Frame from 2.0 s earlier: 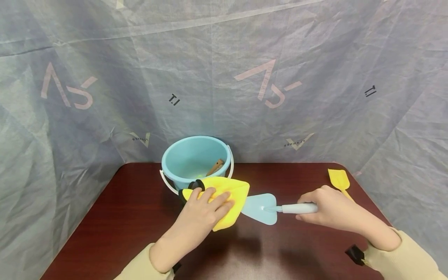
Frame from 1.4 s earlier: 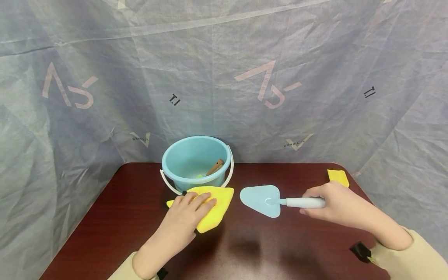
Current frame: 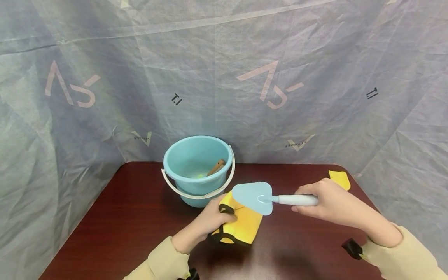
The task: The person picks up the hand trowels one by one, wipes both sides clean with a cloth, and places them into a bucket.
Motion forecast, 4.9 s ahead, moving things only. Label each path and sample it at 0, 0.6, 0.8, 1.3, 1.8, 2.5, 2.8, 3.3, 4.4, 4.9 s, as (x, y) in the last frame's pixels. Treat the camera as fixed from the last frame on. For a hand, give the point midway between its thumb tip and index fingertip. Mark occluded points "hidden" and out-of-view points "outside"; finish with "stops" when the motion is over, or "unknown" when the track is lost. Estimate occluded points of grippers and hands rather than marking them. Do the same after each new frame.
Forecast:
yellow cloth with black trim: (240, 222) (254, 222) (254, 222) (250, 224) (240, 221) (228, 217) (221, 215) (212, 211) (198, 217) (212, 220)
left hand: (239, 212) (250, 213) (251, 212) (248, 212) (238, 210) (227, 212) (221, 211) (210, 208) (195, 213) (210, 218)

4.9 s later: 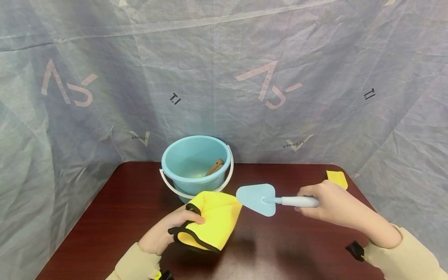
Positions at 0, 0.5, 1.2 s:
yellow cloth with black trim: (211, 221) (229, 222) (251, 225)
left hand: (209, 219) (228, 217) (248, 218)

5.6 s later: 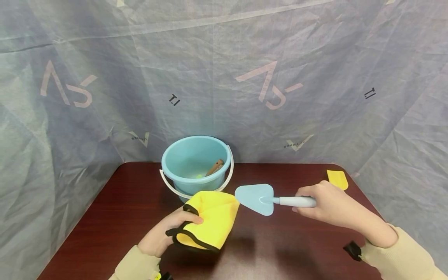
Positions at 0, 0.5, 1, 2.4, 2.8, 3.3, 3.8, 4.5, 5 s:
yellow cloth with black trim: (208, 220) (224, 222) (244, 228) (251, 226) (243, 222) (234, 220) (222, 217) (208, 217) (197, 214)
left hand: (207, 217) (225, 218) (242, 220) (248, 216) (240, 211) (233, 214) (221, 212) (205, 212) (192, 213)

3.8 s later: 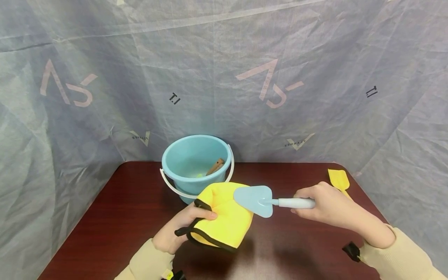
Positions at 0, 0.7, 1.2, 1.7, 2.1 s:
yellow cloth with black trim: (223, 216) (209, 216) (197, 213) (181, 206) (182, 205)
left hand: (222, 212) (205, 211) (192, 212) (179, 205) (178, 207)
right hand: (297, 212) (299, 213) (300, 214) (301, 212) (294, 203)

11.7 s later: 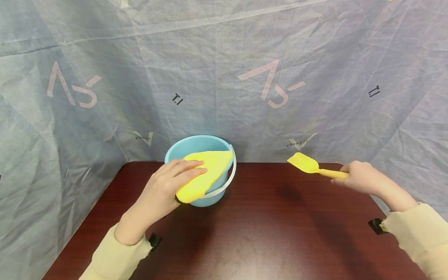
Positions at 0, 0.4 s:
yellow cloth with black trim: (202, 174) (212, 168)
yellow plastic shovel: (318, 170) (303, 177)
left hand: (201, 179) (209, 173)
right hand: (338, 185) (325, 190)

